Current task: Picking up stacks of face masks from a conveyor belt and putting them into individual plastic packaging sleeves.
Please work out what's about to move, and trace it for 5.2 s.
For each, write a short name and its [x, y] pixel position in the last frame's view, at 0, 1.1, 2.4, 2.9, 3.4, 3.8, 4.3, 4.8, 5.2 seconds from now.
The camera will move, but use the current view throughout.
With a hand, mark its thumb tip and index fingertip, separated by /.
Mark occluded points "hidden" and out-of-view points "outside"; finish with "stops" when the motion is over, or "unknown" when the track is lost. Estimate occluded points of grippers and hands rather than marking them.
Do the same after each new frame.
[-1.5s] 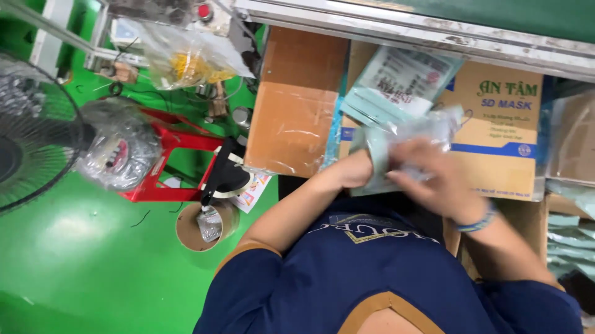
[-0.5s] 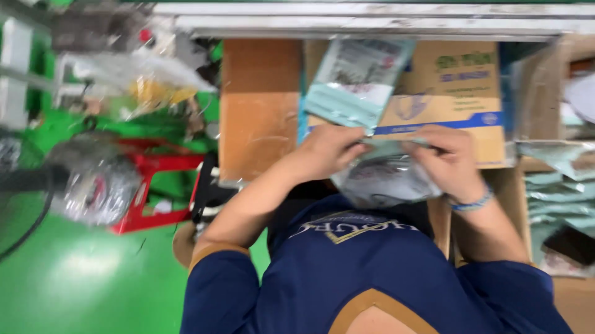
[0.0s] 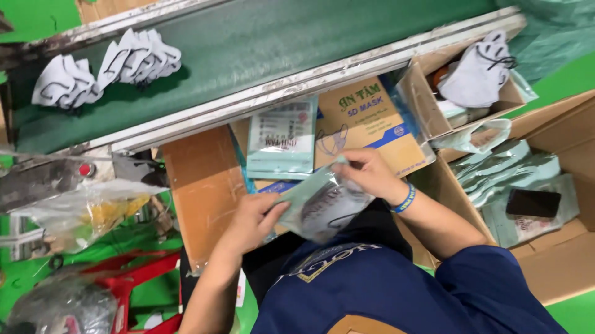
stack of grey face masks: [139, 58] [168, 99] [253, 185] [267, 178] [264, 212] [283, 188] [245, 171] [276, 160] [350, 219]
mint printed plastic sleeve: [282, 137] [282, 137] [282, 137] [282, 137] [268, 124] [270, 121] [264, 132] [278, 155] [348, 214]
left hand: [286, 205]/[284, 205] [192, 112]/[179, 90] [262, 197]/[235, 167] [263, 223]/[236, 181] [256, 210]/[252, 183] [285, 190]/[282, 174] [247, 173]/[244, 159] [276, 170]/[284, 162] [339, 228]/[339, 227]
right hand: [335, 169]/[331, 170] [276, 167]/[270, 166] [270, 192]/[265, 172] [273, 201]/[263, 187] [273, 151]/[275, 148] [272, 135]/[272, 129] [269, 132]/[260, 134] [274, 202]/[247, 181] [326, 218]/[318, 208]

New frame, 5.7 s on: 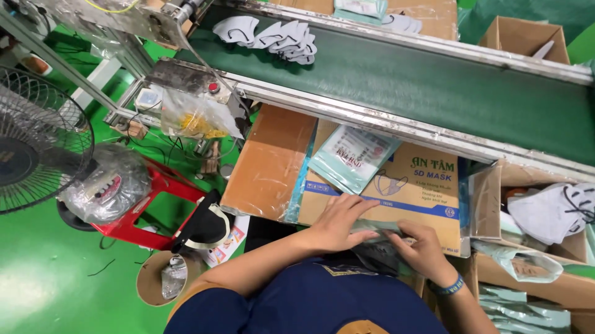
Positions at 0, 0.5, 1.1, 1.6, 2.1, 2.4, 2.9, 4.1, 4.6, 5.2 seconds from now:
stack of grey face masks: [377, 250] [373, 253] [368, 247] [426, 179] hidden hidden hidden hidden hidden hidden
mint printed plastic sleeve: [377, 246] [375, 248] [375, 241] [432, 169] hidden hidden hidden hidden hidden hidden
stack of grey face masks: [289, 42] [289, 42] [289, 42] [289, 42] [289, 42] [279, 47] [374, 136] [352, 199] [326, 213] [338, 221]
left hand: [371, 233]/[373, 209] [369, 234]/[362, 225] [339, 237]/[322, 232] [332, 204]/[331, 200] [301, 101]/[291, 59] [291, 59]/[290, 48] [360, 158]/[353, 124] [336, 229]/[340, 182] [317, 215]/[327, 181] [340, 226]/[346, 207]
right hand: [391, 236]/[391, 231] [402, 233]/[395, 228] [390, 230]/[386, 222] [446, 178]/[440, 172] unknown

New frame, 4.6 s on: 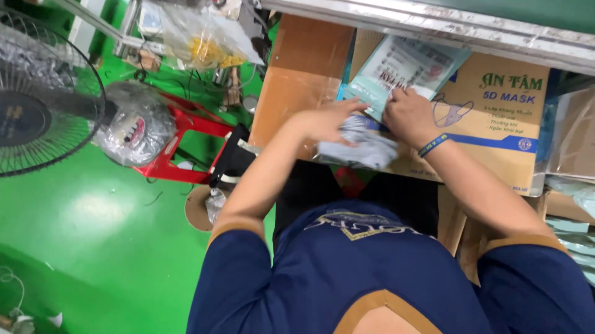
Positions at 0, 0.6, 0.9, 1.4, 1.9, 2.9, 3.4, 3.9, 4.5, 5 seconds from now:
stack of grey face masks: [363, 146] [379, 153] [371, 126] [404, 107] [405, 177] [500, 103] hidden hidden hidden hidden
mint printed plastic sleeve: [407, 74] [407, 78] [408, 104] [425, 94] [401, 171] [514, 78] hidden hidden hidden hidden
stack of grey face masks: outside outside outside outside outside outside outside outside [380, 111] [361, 147]
left hand: [353, 146]/[364, 104] [379, 156]/[387, 133] [361, 130]/[369, 113] [381, 121]/[387, 110] [391, 172]/[391, 165] [363, 127]/[365, 110] outside outside [364, 124]/[337, 51] [358, 160]/[362, 123]
right hand: [388, 109]/[393, 109] [386, 92]/[377, 81] [413, 107]/[401, 100] [384, 136]/[386, 105] [403, 171]/[400, 157] [561, 58]/[594, 53] outside [459, 85]/[456, 80] [393, 144]/[394, 130] [365, 164]/[372, 133]

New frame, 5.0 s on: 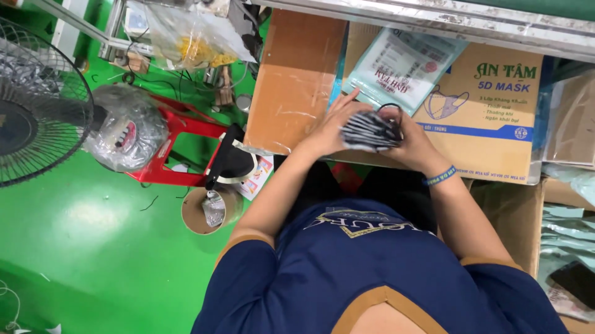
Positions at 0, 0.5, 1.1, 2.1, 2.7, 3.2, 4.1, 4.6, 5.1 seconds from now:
stack of grey face masks: [370, 131] [375, 149] [362, 133] [376, 139] [375, 91] [402, 156] [403, 169] outside hidden
mint printed plastic sleeve: [404, 70] [404, 70] [404, 70] [412, 60] [430, 84] [404, 155] [402, 163] outside hidden
left hand: [367, 145]/[370, 107] [363, 141]/[368, 121] [341, 167]/[324, 110] [381, 141]/[383, 100] [379, 96]/[375, 84] [390, 174]/[399, 169] [381, 150]/[373, 143] [363, 96]/[361, 66] outside
right hand: [374, 148]/[380, 117] [389, 154]/[381, 120] [353, 169]/[354, 153] [393, 76]/[382, 69] [377, 112]/[384, 75] [387, 155]/[391, 121] [428, 141]/[426, 140] [548, 72]/[544, 65] [536, 104]/[527, 106]

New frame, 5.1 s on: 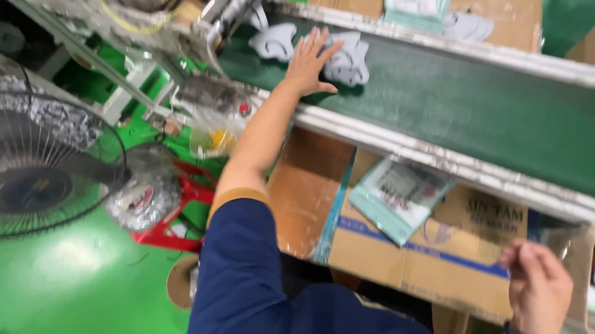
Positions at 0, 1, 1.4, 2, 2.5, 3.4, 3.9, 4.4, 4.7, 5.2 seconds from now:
stack of grey face masks: [342, 58] [434, 198] [430, 210] [405, 208] [380, 233] [385, 240] [343, 238] [374, 250] [383, 239] [392, 212]
mint printed plastic sleeve: [402, 197] [402, 197] [402, 197] [402, 197] [402, 197] [402, 197] [402, 197] [409, 196] [406, 206] [427, 242]
left hand: [333, 89]/[341, 40] [422, 254]/[444, 217] [394, 233]/[385, 197] [395, 227]/[389, 166] [375, 244]/[382, 201] [377, 239]/[384, 216] [334, 240]/[344, 225] [374, 254]/[380, 237] [373, 247]/[383, 222] [382, 220]/[383, 214]
right hand: [526, 253]/[518, 253] [435, 212]/[420, 208] [436, 219]/[433, 206] [403, 238]/[407, 217] [389, 248]/[392, 222] [382, 255]/[392, 234] [388, 226]/[388, 220] [401, 206]/[402, 196] [406, 191]/[396, 188] [385, 232]/[393, 205]

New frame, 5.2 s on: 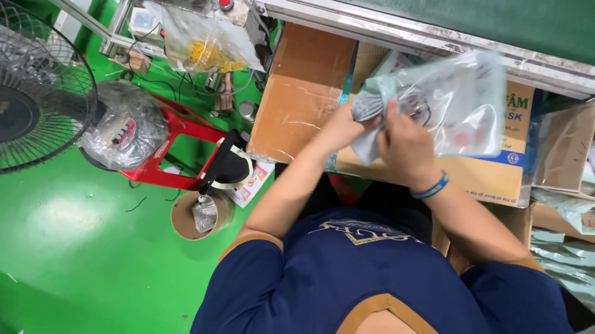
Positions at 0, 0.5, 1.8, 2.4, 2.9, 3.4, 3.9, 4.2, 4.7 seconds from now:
stack of grey face masks: [386, 119] [405, 163] [405, 192] [422, 210] outside hidden hidden hidden hidden
mint printed plastic sleeve: [442, 104] [411, 155] [428, 176] [478, 200] outside hidden hidden hidden hidden
stack of grey face masks: hidden hidden hidden outside outside outside outside [394, 113] [383, 141]
left hand: [378, 123]/[378, 118] [389, 170]/[401, 171] [392, 176]/[389, 162] [386, 192]/[380, 184] [370, 148]/[368, 143] outside outside [381, 128]/[373, 86] [369, 157]/[375, 119]
right hand: [383, 132]/[391, 100] [383, 176]/[383, 162] [418, 173]/[417, 170] [441, 191]/[435, 184] [541, 161]/[537, 166] outside/[592, 100] [386, 90]/[429, 31] [392, 132]/[400, 108] [382, 156]/[389, 126]

